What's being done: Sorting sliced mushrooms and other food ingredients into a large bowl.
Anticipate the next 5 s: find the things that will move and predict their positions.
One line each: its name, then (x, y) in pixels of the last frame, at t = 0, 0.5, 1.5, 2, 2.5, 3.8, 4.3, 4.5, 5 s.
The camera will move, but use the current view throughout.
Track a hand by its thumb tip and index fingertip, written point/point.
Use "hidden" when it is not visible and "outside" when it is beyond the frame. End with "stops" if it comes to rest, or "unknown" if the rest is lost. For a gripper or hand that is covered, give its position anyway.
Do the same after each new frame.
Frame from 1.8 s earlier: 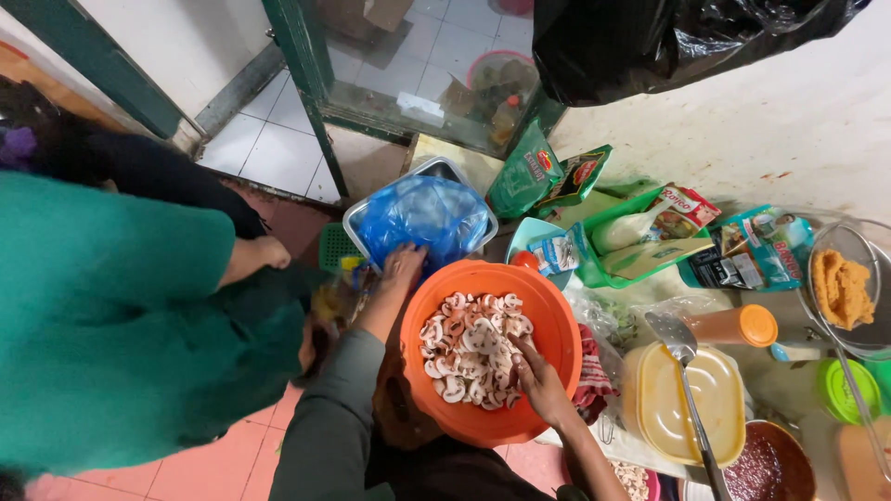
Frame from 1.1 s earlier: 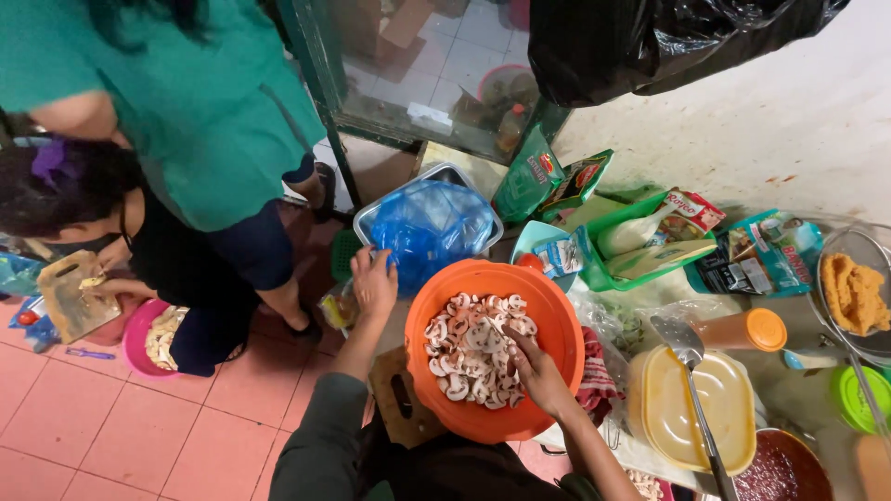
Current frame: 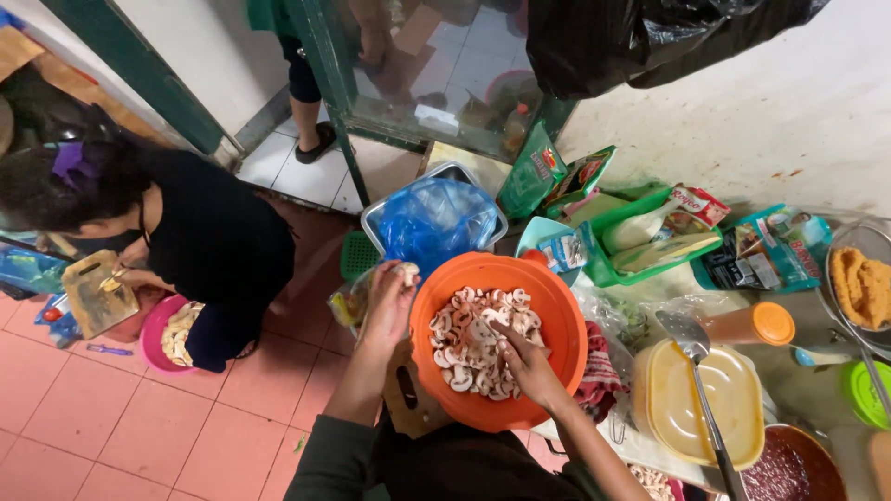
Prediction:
small kitchen knife: (490, 327) (489, 339) (500, 340) (498, 346) (421, 218) (490, 166) (479, 163) (477, 167) (483, 186)
white button mushroom: (406, 273) (475, 339) (485, 343) (487, 345) hidden hidden hidden hidden hidden
left hand: (402, 270)/(398, 261) (482, 353)/(472, 326) (486, 354)/(478, 329) (492, 371)/(478, 334) (399, 245)/(398, 234) (439, 216)/(440, 216) (420, 205)/(413, 211) (417, 208)/(408, 215) (414, 234)/(400, 225)
right hand: (505, 344)/(494, 326) (501, 370)/(491, 336) (510, 357)/(498, 339) (503, 365)/(494, 343) (424, 254)/(441, 210) (506, 198)/(507, 172) (496, 189)/(491, 165) (496, 190)/(490, 169) (491, 208)/(495, 183)

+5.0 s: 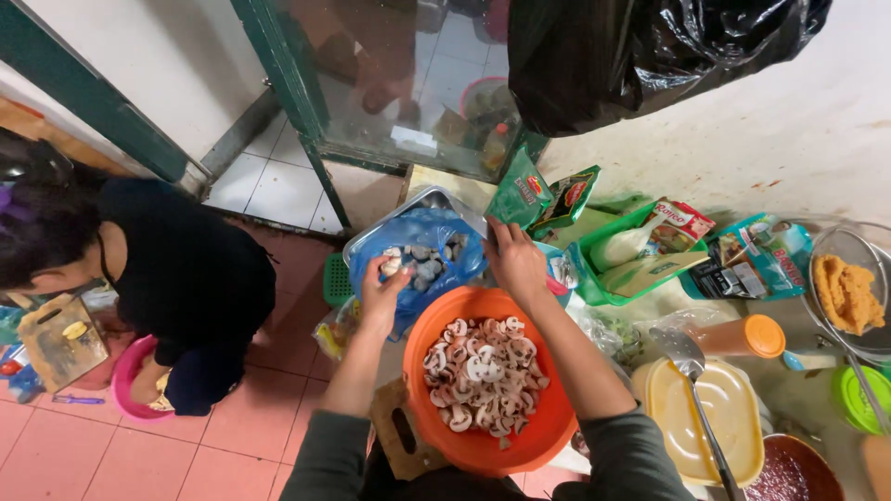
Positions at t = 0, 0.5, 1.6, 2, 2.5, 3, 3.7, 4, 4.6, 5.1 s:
small kitchen knife: (477, 224) (486, 384) (503, 395) (505, 395) (509, 380) (514, 369) (500, 380) (502, 390) (504, 391) (509, 390)
white button mushroom: (391, 263) (473, 370) (492, 391) (493, 391) (502, 385) hidden hidden hidden hidden hidden
white button mushroom: hidden hidden hidden hidden hidden hidden (480, 367) (490, 383) stops
left hand: (407, 269)/(391, 259) (484, 386)/(475, 353) (502, 401)/(498, 384) (501, 394)/(498, 380) (501, 409)/(497, 373) (416, 271)/(409, 255) (491, 385)/(483, 356) (499, 397)/(491, 373) (500, 393)/(498, 376) (499, 388)/(494, 369)
right hand: (486, 247)/(489, 220) (504, 412)/(490, 373) (514, 410)/(503, 388) (517, 422)/(500, 392) (522, 396)/(512, 373) (528, 382)/(517, 363) (510, 402)/(494, 362) (511, 407)/(499, 381) (518, 410)/(506, 384) (521, 413)/(504, 379)

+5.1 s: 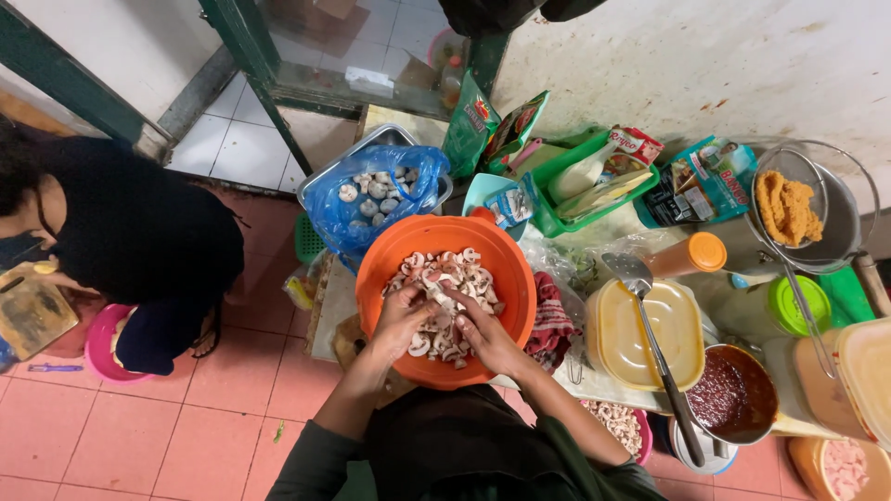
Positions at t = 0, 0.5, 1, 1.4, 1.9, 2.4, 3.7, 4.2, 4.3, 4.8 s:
small kitchen knife: (445, 295) (464, 293) (472, 289) (448, 271) (450, 303) (449, 304) (468, 271) (499, 298) (511, 301) (546, 346)
white button mushroom: hidden hidden hidden (404, 251) (443, 304) (438, 300) hidden hidden hidden hidden
left hand: (443, 302)/(439, 288) (449, 309)/(444, 272) (372, 203)/(375, 199) (419, 265)/(409, 240) (447, 312)/(444, 297) (445, 307)/(441, 288) (365, 210)/(363, 196) (340, 201)/(335, 197) (337, 193)/(329, 193) (356, 204)/(340, 184)
right hand: (457, 314)/(442, 287) (473, 308)/(464, 287) (479, 300)/(474, 282) (457, 293)/(448, 266) (462, 312)/(450, 291) (463, 321)/(447, 296) (467, 288)/(468, 270) (497, 314)/(495, 299) (511, 327)/(509, 307) (542, 365)/(549, 335)

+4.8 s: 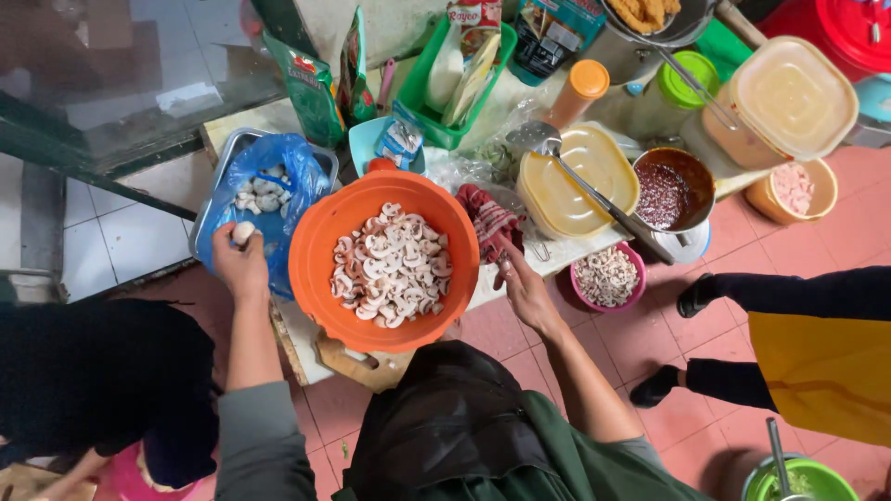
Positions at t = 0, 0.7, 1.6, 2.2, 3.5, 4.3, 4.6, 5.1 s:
small kitchen knife: (498, 248) (412, 274) (409, 241) (391, 238) (373, 263) (373, 265) (372, 256) (386, 237)
white button mushroom: (244, 232) (401, 270) (393, 250) (388, 252) hidden hidden hidden hidden
white button mushroom: hidden hidden hidden hidden (370, 268) (372, 269) (362, 263) (376, 249)
left hand: (259, 230)/(230, 221) (408, 281)/(399, 261) (389, 261)/(373, 244) (393, 271)/(376, 242) (383, 274)/(370, 260) (380, 270)/(370, 261) (372, 267)/(358, 254) (391, 262)/(365, 242)
right hand: (504, 265)/(495, 236) (418, 281)/(401, 257) (415, 255)/(399, 237) (412, 245)/(397, 238) (387, 269)/(361, 256) (384, 268)/(366, 259) (394, 266)/(369, 246) (395, 244)/(383, 236)

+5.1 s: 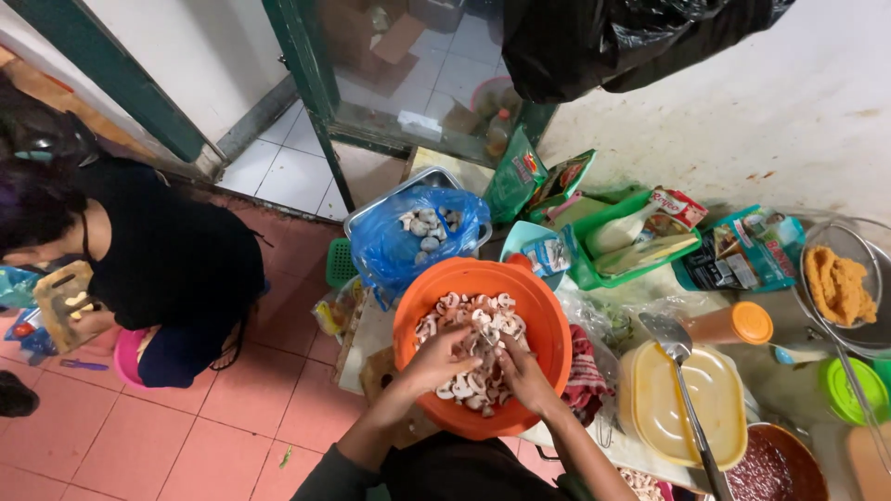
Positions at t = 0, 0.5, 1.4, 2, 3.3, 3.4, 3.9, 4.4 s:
small kitchen knife: (494, 341) (497, 322) (486, 347) (487, 352) (496, 325) (499, 325) (468, 338) (479, 353)
white button mushroom: hidden hidden hidden hidden hidden (411, 232) (459, 337) (468, 344)
left hand: (485, 366)/(474, 330) (430, 224)/(431, 218) (481, 362)/(472, 331) (487, 363)/(483, 339) (405, 244)/(406, 239) (416, 242)/(410, 221) (471, 356)/(467, 325) (471, 350)/(466, 333)
right hand: (499, 353)/(491, 337) (502, 336)/(500, 318) (489, 357)/(479, 328) (498, 367)/(488, 340) (503, 337)/(496, 320) (507, 335)/(500, 318) (486, 359)/(475, 330) (498, 373)/(486, 346)

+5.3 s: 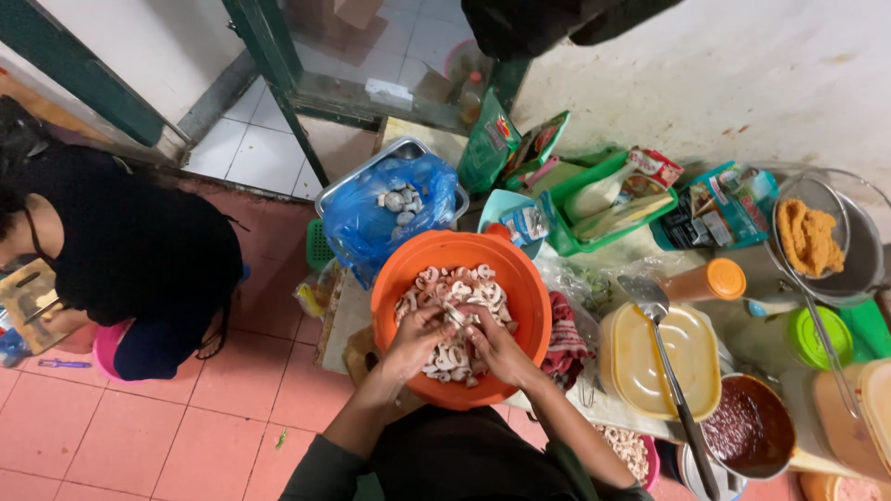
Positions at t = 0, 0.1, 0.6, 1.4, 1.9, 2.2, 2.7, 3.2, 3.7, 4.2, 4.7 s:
small kitchen knife: (458, 317) (459, 312) (468, 288) (484, 287) (472, 290) (450, 310) (462, 316) (471, 311) (479, 307) (453, 313) (446, 316)
white button mushroom: hidden hidden hidden (383, 210) (437, 279) (443, 309) (447, 309) (446, 306) (447, 310) (445, 313) (439, 309)
left hand: (460, 325)/(457, 313) (467, 333)/(465, 305) (425, 216)/(410, 199) (383, 213)/(379, 196) (450, 293)/(433, 252) (456, 324)/(446, 291) (453, 319)/(444, 299) (453, 320)/(441, 305) (464, 328)/(442, 287) (459, 327)/(451, 298) (447, 321)/(440, 296)
right hand: (465, 330)/(453, 307) (470, 327)/(462, 305) (476, 299)/(471, 284) (489, 298)/(485, 281) (479, 314)/(471, 282) (473, 335)/(461, 301) (474, 337)/(464, 304) (474, 331)/(466, 300) (476, 323)/(468, 304) (465, 335)/(453, 306) (461, 338)/(450, 308)

